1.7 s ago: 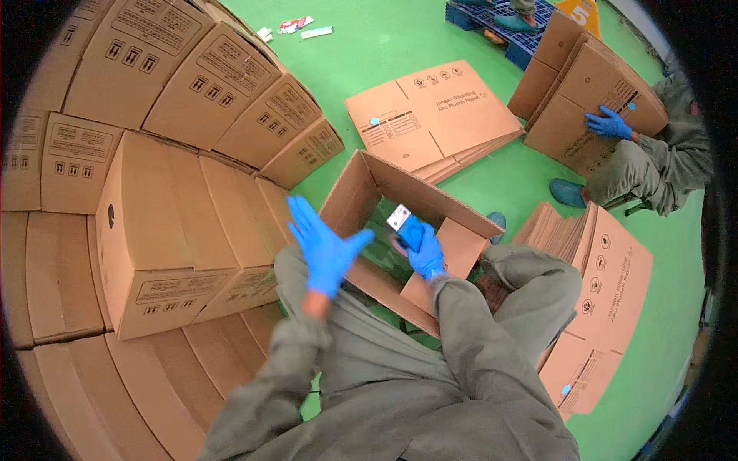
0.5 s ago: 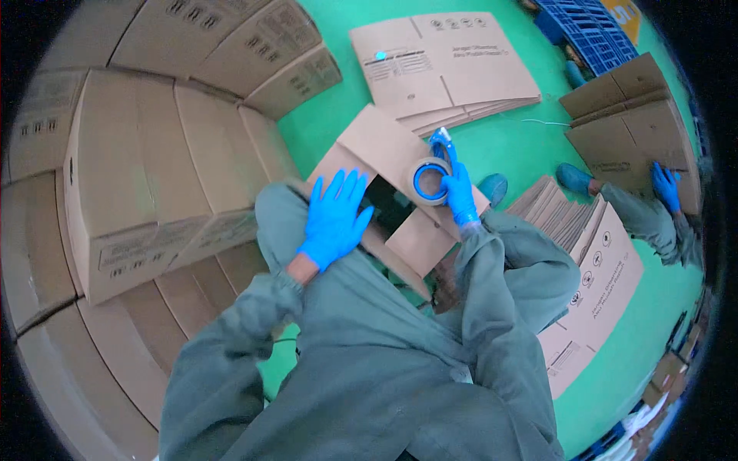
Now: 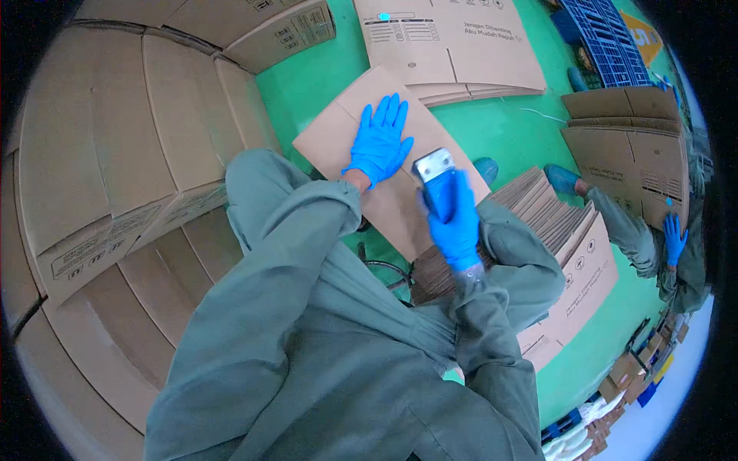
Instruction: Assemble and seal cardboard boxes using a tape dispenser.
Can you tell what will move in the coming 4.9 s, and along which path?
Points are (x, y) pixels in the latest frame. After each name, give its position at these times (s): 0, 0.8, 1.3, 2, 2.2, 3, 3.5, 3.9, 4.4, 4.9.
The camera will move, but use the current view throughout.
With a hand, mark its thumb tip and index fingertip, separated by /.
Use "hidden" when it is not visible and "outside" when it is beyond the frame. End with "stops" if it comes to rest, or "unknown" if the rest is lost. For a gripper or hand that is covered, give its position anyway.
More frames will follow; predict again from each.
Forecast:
blue tape dispenser: (436, 184) (411, 185) (350, 128) (356, 135) (442, 215) (435, 222) (445, 209) (491, 209) (480, 195) (484, 220)
brown cardboard box: (385, 168) (385, 160) (390, 166) (399, 173) (405, 172) (382, 149) (404, 156) outside hidden hidden
right hand: (438, 206)/(460, 171) (424, 216)/(425, 168) (373, 148)/(357, 112) (367, 155)/(359, 133) (443, 221)/(443, 210) (429, 217)/(431, 206) (447, 224)/(451, 196) (481, 233)/(481, 211) (475, 211)/(475, 196) (479, 238)/(511, 201)

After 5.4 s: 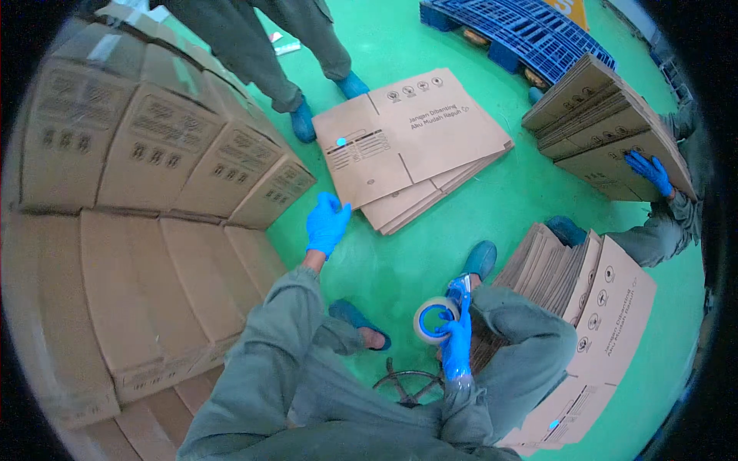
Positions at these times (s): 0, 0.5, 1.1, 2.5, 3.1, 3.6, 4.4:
blue tape dispenser: (443, 312) (446, 316) (473, 341) (412, 405) (403, 323) (446, 327) (433, 334)
brown cardboard box: (406, 135) (409, 137) (405, 245) (393, 250) stops
left hand: (343, 205)/(327, 193) (353, 203)/(357, 181) (391, 393)/(377, 352) (193, 228)/(200, 244) outside/(483, 458) unknown
right hand: (446, 326)/(455, 300) (447, 330)/(461, 305) (480, 361)/(522, 316) (427, 421)/(432, 402) (389, 315)/(388, 294) (454, 326)/(453, 303) (440, 332)/(446, 304)

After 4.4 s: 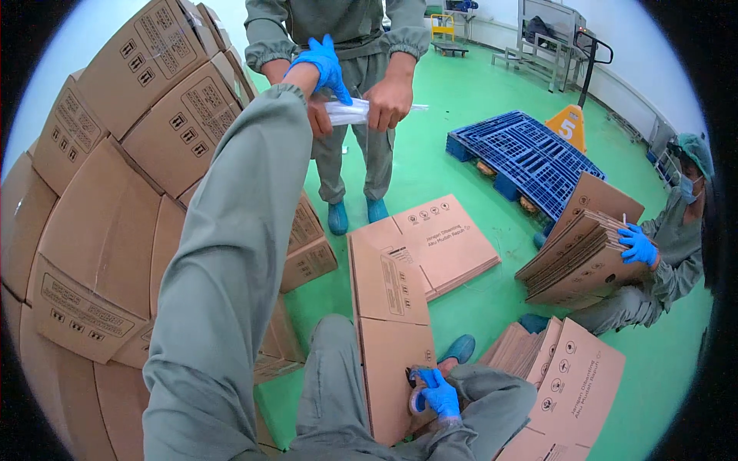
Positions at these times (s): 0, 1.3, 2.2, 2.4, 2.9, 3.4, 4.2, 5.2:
blue tape dispenser: (417, 392) (419, 397) (423, 382) (436, 371) (439, 361) (458, 369) (385, 272) (376, 331)
brown cardboard box: (392, 328) (392, 328) (392, 328) (389, 338) (412, 319) (419, 318) (368, 325) (381, 344)
left hand: (346, 95)/(322, 38) (326, 88)/(355, 112) (341, 285)/(336, 280) (370, 343)/(337, 327) (401, 311)/(399, 321) (395, 309)/(384, 285) (373, 395)/(348, 386) (342, 327)/(294, 293)
right hand: (424, 389)/(431, 370) (422, 392)/(429, 374) (434, 379)/(434, 367) (442, 377)/(449, 360) (411, 381)/(458, 354) (442, 390)/(485, 362) (392, 295)/(400, 262) (370, 344)/(386, 334)

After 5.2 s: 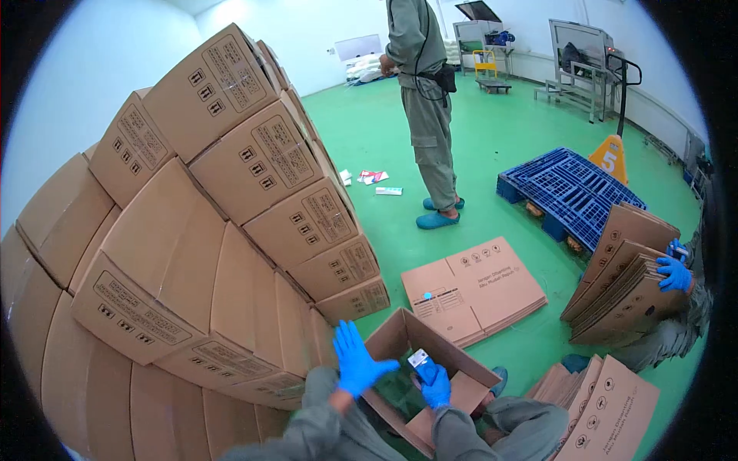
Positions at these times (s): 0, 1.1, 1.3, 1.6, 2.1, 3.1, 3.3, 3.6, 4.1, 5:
blue tape dispenser: (423, 368) (448, 366) (448, 368) (455, 372) (438, 383) (396, 362) (396, 362) (402, 371) (457, 430) (478, 408)
brown cardboard box: (427, 380) (417, 387) (419, 381) (416, 383) (410, 378) (429, 391) (424, 388) (427, 387) (419, 382) (415, 372)
left hand: (392, 361)/(350, 326) (390, 381)/(384, 357) (407, 375)/(402, 349) (430, 360)/(424, 338) (445, 360)/(438, 357) (393, 347)/(380, 354) (388, 331)/(377, 342) (397, 337)/(386, 349) (395, 324)/(382, 336) (393, 335)/(378, 340)
right hand: (416, 380)/(432, 371) (450, 374)/(457, 355) (455, 373)/(456, 362) (453, 387)/(465, 366) (443, 401)/(446, 371) (407, 374)/(403, 355) (405, 376)/(401, 360) (403, 376)/(404, 370) (465, 447)/(457, 422) (478, 421)/(483, 403)

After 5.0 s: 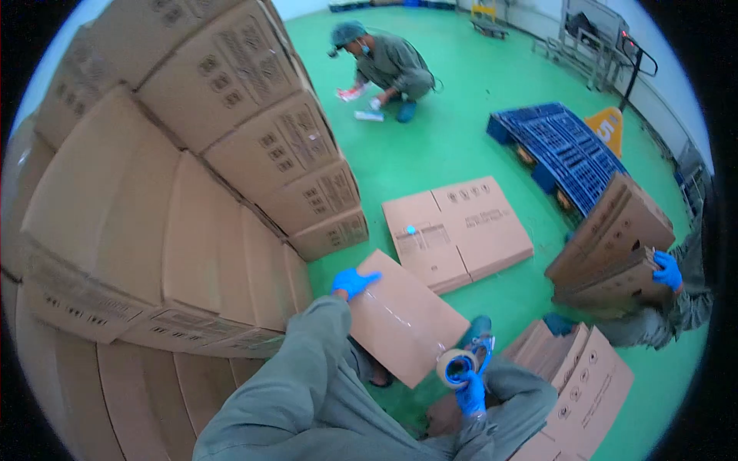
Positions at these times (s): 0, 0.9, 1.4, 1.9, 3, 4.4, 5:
blue tape dispenser: (464, 362) (448, 370) (460, 372) (486, 385) outside outside outside
brown cardboard box: (398, 317) hidden hidden (45, 121) hidden hidden hidden
flattened cardboard box: (586, 398) (586, 398) (586, 398) (586, 398) (543, 436) (459, 321) (438, 309)
right hand: (464, 377)/(469, 356) (449, 360)/(450, 340) (457, 360)/(466, 334) (466, 366)/(471, 350) outside outside outside

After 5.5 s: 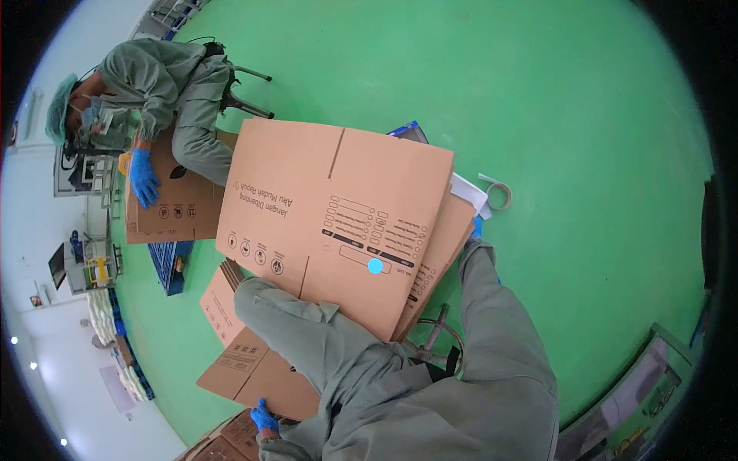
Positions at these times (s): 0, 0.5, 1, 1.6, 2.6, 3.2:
white paper sheets: (467, 196) (467, 196) (464, 151) (384, 97) (394, 116) (347, 34)
left hand: (260, 398)/(258, 395) (267, 404)/(265, 403) (269, 408)/(269, 406) (273, 410)/(274, 408) (281, 422)/(282, 421) (271, 418)/(275, 419)
right hand: (464, 211)/(462, 206) (455, 217)/(459, 211) (461, 187)/(462, 176) (401, 86)/(398, 76) (393, 133)/(398, 134) (358, 42)/(376, 41)

